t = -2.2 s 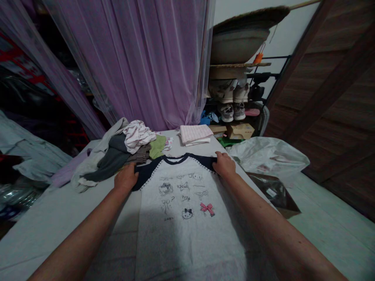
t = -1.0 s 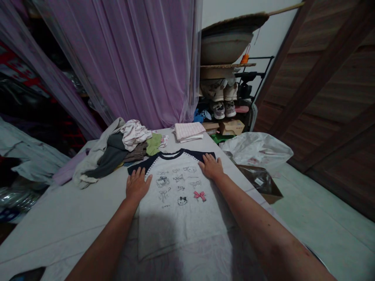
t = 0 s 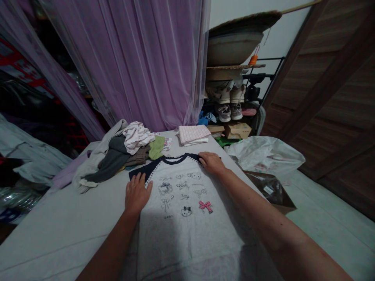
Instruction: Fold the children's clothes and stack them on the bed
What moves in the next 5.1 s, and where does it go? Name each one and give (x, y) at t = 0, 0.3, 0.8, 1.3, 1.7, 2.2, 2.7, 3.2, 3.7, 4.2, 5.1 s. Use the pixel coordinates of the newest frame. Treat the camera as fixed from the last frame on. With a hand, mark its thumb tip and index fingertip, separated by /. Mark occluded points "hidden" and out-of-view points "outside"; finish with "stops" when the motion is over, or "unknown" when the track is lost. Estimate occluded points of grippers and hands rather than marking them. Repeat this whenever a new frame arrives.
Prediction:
white child's T-shirt with navy sleeves: (184, 198) (184, 199) (184, 200) (184, 200) (183, 199) (183, 198) (184, 201) (184, 203) (184, 204) (185, 206) (184, 208)
left hand: (150, 182)/(143, 175) (150, 182)/(143, 175) (150, 182)/(144, 175) (150, 183)/(144, 175) (150, 183)/(146, 174) (150, 183)/(145, 174) (162, 266)/(165, 248) (173, 262)/(173, 253) (170, 258)/(172, 257) (168, 271)/(167, 265) outside/(142, 279)
right hand: (201, 159)/(198, 155) (192, 162)/(194, 155) (189, 155)/(189, 155) (186, 154)/(187, 152) (184, 159)/(183, 152) (195, 188)/(194, 178) (219, 230)/(213, 222) (197, 258)/(193, 247) (198, 252)/(194, 250) (200, 258)/(197, 258) (201, 261)/(197, 261)

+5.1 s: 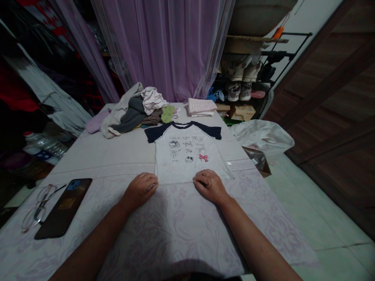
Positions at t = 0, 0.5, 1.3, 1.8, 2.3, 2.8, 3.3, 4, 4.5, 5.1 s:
left hand: (156, 184)/(157, 185) (156, 185)/(157, 185) (187, 197)/(191, 179) (199, 196)/(199, 177) (205, 192)/(207, 176) (205, 191)/(207, 175) (213, 194)/(216, 178) (181, 168)/(178, 155) (178, 170)/(174, 158) (166, 177)/(164, 165)
right hand: (196, 181)/(193, 182) (196, 181)/(194, 182) (202, 179)/(199, 179) (223, 177)/(218, 174) (234, 177)/(227, 173) (236, 178)/(229, 177) (218, 181)/(215, 170) (207, 156)/(208, 147) (214, 162)/(216, 153) (222, 169)/(223, 159)

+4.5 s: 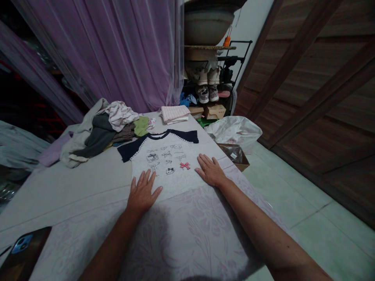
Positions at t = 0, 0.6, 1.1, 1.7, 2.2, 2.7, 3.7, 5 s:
white child's T-shirt with navy sleeves: (168, 162) (168, 162) (168, 162) (168, 162) (168, 162) (168, 162) (166, 164) (155, 139)
left hand: (160, 187)/(155, 173) (147, 199)/(144, 185) (144, 168)/(138, 159) (145, 170)/(138, 161) (144, 191)/(140, 178) (136, 215)/(136, 205) (138, 218)/(141, 207) (3, 92)/(14, 94)
right hand: (196, 169)/(196, 158) (204, 174)/(204, 163) (190, 158)/(189, 149) (195, 165)/(194, 155) (204, 174)/(203, 165) (211, 182)/(209, 172) (214, 173)/(211, 171) (236, 74)/(231, 74)

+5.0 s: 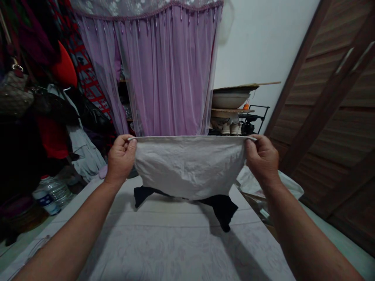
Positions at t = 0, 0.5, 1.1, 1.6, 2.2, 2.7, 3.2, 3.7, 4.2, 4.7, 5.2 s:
white child's T-shirt with navy sleeves: (187, 173) (180, 209) (181, 210) (180, 212) (180, 212) (178, 209) (178, 207) stops
left hand: (135, 141)/(134, 140) (152, 158)/(152, 158) (152, 212)/(153, 205) (137, 220)/(139, 213) (157, 176)/(154, 177) (156, 176)/(154, 176) (167, 187)/(164, 180) (167, 181)/(162, 175) (172, 203)/(170, 193) (171, 203)/(169, 192) (169, 212)/(168, 201)
right hand: (247, 141)/(245, 139) (212, 162)/(212, 166) (218, 204)/(220, 208) (228, 223)/(229, 221) (204, 178)/(205, 182) (202, 177)/(205, 177) (181, 186)/(182, 180) (193, 179)/(197, 174) (181, 199)/(182, 190) (190, 202)/(194, 193) (217, 212)/(218, 204)

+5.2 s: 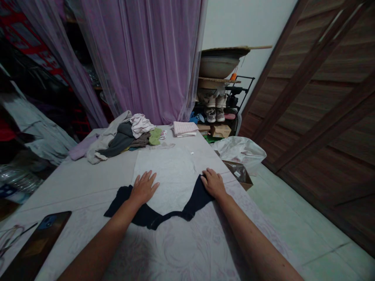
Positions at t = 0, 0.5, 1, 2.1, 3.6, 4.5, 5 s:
white child's T-shirt with navy sleeves: (168, 178) (167, 178) (168, 176) (169, 177) (163, 178) (161, 178) (159, 178)
left hand: (157, 184)/(156, 175) (179, 210)/(178, 192) (180, 207)/(178, 191) (186, 154)/(185, 157) (172, 151)/(171, 152) (169, 159)/(169, 153) (174, 161)/(175, 157)
right hand: (201, 178)/(202, 172) (207, 178)/(208, 176) (209, 181)/(213, 176) (198, 181)/(199, 171) (179, 201)/(175, 195) (173, 202)/(168, 203) (176, 201)/(172, 190)

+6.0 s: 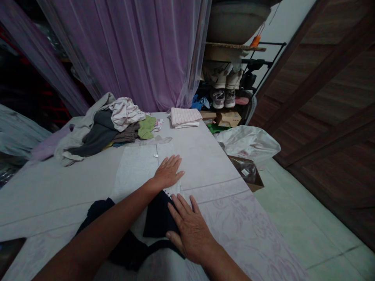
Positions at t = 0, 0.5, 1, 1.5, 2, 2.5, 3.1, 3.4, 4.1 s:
white child's T-shirt with navy sleeves: (148, 186) (148, 185) (148, 186) (147, 186) (147, 189) (146, 193) stops
left hand: (184, 171)/(182, 159) (185, 159)/(181, 150) (189, 178)/(187, 162) (187, 158)/(185, 147) (177, 208)/(178, 186) (181, 243)/(182, 223) (180, 235)/(183, 232) (181, 240)/(183, 237) (177, 236)/(177, 234)
right hand: (168, 234)/(167, 205) (169, 236)/(167, 206) (170, 240)/(167, 210) (170, 249)/(166, 214) (198, 214)/(189, 202) (197, 235)/(194, 230) (197, 247)/(193, 242) (198, 250)/(190, 237) (200, 236)/(187, 231)

